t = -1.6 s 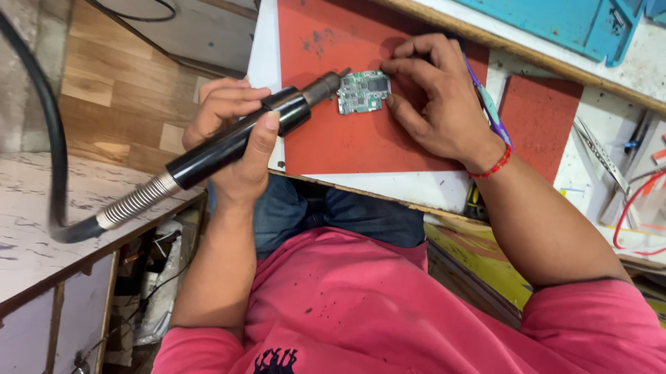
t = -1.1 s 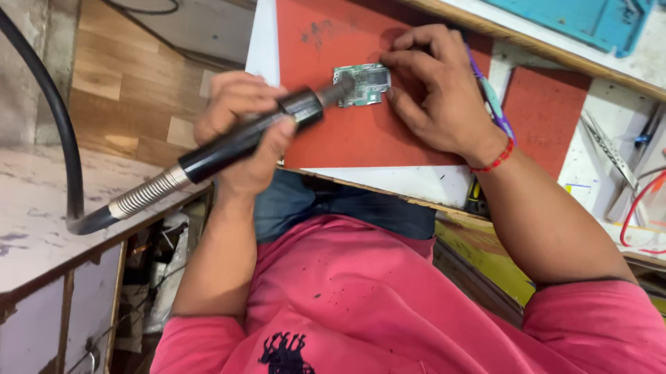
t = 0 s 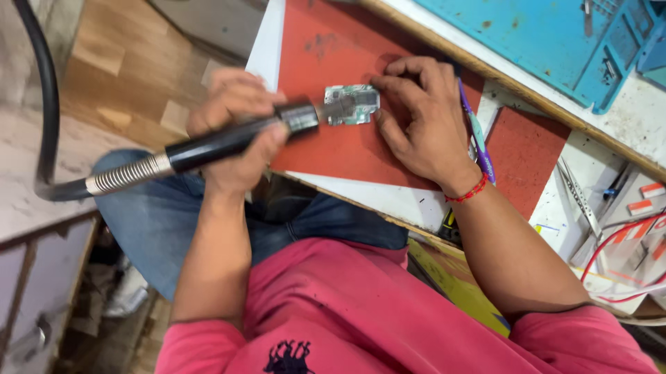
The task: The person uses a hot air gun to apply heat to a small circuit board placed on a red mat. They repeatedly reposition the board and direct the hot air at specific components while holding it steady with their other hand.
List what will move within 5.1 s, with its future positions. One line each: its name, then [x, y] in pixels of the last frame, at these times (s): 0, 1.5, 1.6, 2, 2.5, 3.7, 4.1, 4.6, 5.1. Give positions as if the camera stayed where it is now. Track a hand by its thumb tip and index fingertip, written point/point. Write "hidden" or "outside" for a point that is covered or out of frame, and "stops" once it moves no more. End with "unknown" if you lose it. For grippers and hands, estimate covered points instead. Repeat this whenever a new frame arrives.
black hot air gun: [231, 141] [256, 150] [240, 130] [248, 148] [254, 137] [255, 148] [217, 139] [232, 144] [233, 137]
small green circuit board: [352, 104] [358, 92] [358, 92] [358, 95] [356, 97] stops
left hand: [288, 129]/[267, 113] [308, 128]/[282, 108] [306, 123]/[279, 106] [294, 127]/[272, 110] [298, 117]/[277, 103] [294, 125]/[278, 116] [262, 106]/[249, 106] [276, 123]/[261, 122] [287, 125]/[267, 108]

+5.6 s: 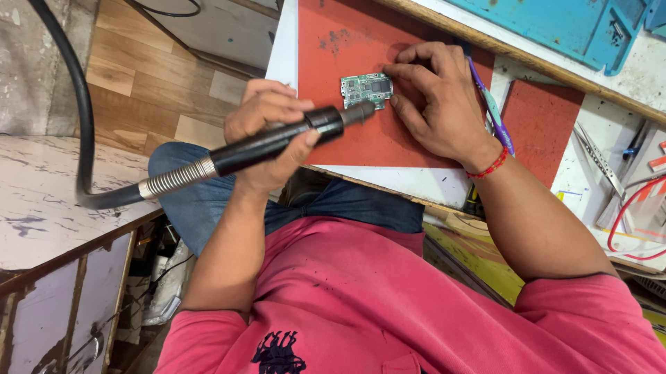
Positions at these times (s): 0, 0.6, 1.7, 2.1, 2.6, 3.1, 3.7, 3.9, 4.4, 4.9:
black hot air gun: [268, 143] [274, 150] [264, 143] [266, 151] [258, 141] [254, 130] [251, 136] [263, 138] [257, 138] [256, 137]
small green circuit board: [366, 90] [366, 93] [364, 100] [372, 103] [377, 91] [378, 87] [378, 96] [378, 92] [382, 93] [384, 99]
left hand: [321, 130]/[298, 116] [322, 135]/[299, 122] [308, 122]/[289, 113] [304, 128]/[285, 119] [302, 120]/[283, 113] [299, 117]/[282, 108] [292, 115]/[275, 106] [307, 123]/[290, 112] [302, 126]/[287, 113] [303, 121]/[282, 94]
right hand: [396, 102]/[390, 72] [396, 102]/[390, 75] [390, 109]/[383, 78] [398, 107]/[391, 69] [387, 113]/[389, 71] [400, 110]/[393, 68] [411, 103]/[401, 73] [412, 102]/[403, 68] [410, 110]/[403, 75] [410, 110]/[403, 74]

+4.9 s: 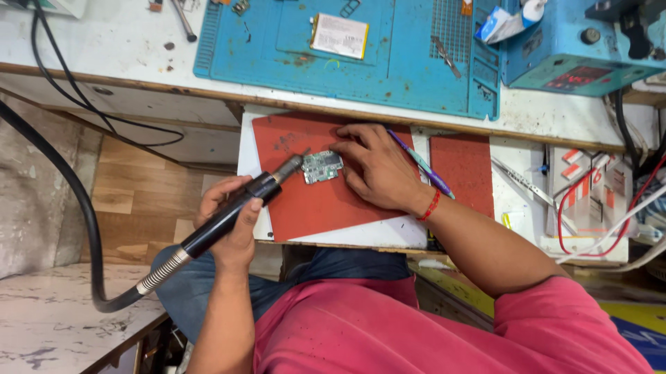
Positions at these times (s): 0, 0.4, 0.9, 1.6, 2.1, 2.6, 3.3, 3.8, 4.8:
black hot air gun: [224, 220] [226, 219] [232, 221] [239, 227] [236, 230] [232, 227] [221, 225] [219, 220] [213, 222]
small green circuit board: [323, 166] [321, 165] [320, 165] [318, 165] [316, 165] [308, 164] [312, 164] [314, 161] [314, 167]
left hand: [260, 199]/[240, 182] [263, 202]/[247, 185] [268, 203]/[252, 192] [280, 208]/[261, 186] [275, 210]/[256, 188] [270, 208]/[254, 188] [259, 203]/[241, 185] [256, 200]/[241, 187] [247, 199]/[233, 192]
right hand: [347, 169]/[333, 144] [347, 169]/[333, 145] [345, 168]/[332, 145] [345, 168]/[330, 146] [343, 167]/[330, 146] [356, 199]/[347, 146] [337, 166]/[321, 144] [333, 173]/[321, 145] [337, 171]/[326, 149]

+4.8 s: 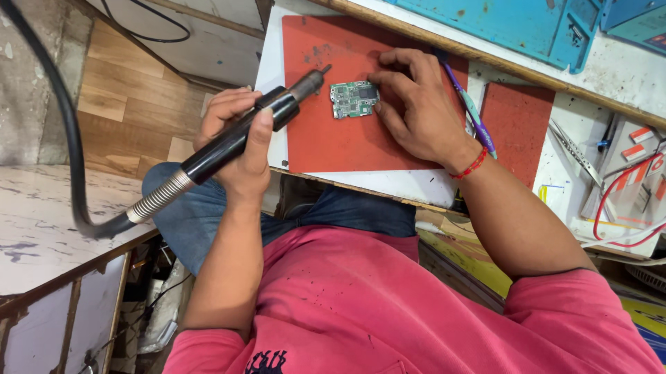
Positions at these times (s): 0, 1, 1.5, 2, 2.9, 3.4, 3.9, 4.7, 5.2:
black hot air gun: [232, 141] [250, 144] [259, 145] [272, 155] [265, 159] [251, 155] [245, 161] [259, 147] [253, 148]
left hand: [276, 121]/[259, 109] [300, 132]/[279, 117] [302, 131]/[284, 114] [314, 136]/[291, 118] [300, 137]/[284, 123] [285, 129]/[270, 121] [283, 133]/[270, 121] [297, 132]/[284, 106] [296, 137]/[289, 113]
right hand: [379, 108]/[373, 79] [381, 110]/[379, 81] [384, 106]/[374, 76] [380, 106]/[377, 77] [372, 125]/[364, 77] [375, 119]/[368, 79] [378, 116]/[370, 77] [381, 116]/[373, 78] [386, 114]/[376, 78]

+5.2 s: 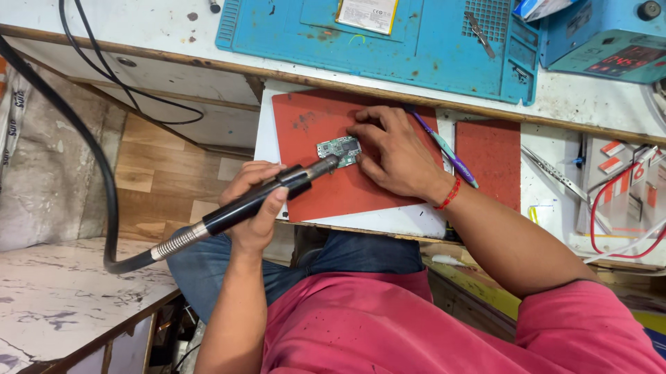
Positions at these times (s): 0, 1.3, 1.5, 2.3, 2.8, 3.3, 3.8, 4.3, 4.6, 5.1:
black hot air gun: [251, 204] [254, 204] [253, 202] [263, 209] [249, 205] [235, 202] [240, 195] [245, 199] stops
left hand: [286, 190]/[279, 171] [288, 186]/[277, 169] [291, 186]/[277, 172] [294, 186]/[278, 173] [280, 183]/[267, 172] [266, 174]/[253, 167] [269, 174]/[257, 167] [280, 178]/[266, 168] [286, 182]/[268, 172] [286, 178]/[270, 167]

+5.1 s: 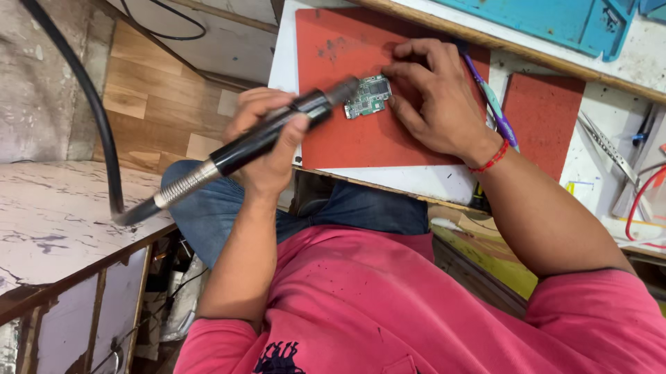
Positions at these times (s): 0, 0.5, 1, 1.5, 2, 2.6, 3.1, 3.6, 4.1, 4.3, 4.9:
black hot air gun: [263, 136] [266, 151] [264, 148] [267, 140] [272, 143] [253, 152] [253, 153] [262, 154] [274, 154] [270, 152] [266, 141]
left hand: [310, 121]/[292, 105] [307, 133]/[292, 119] [309, 134]/[295, 120] [316, 129]/[296, 112] [317, 127]/[298, 109] [290, 130]/[279, 120] [293, 130]/[280, 122] [301, 130]/[286, 118] [319, 133]/[295, 116] [316, 135]/[294, 118] [312, 127]/[292, 110]
right hand: [393, 99]/[386, 68] [391, 104]/[385, 75] [390, 102]/[387, 77] [391, 104]/[387, 78] [392, 104]/[384, 74] [384, 120]/[378, 68] [383, 108]/[385, 71] [386, 109]/[383, 73] [388, 112]/[385, 75] [401, 102]/[392, 76] [396, 105]/[390, 82]

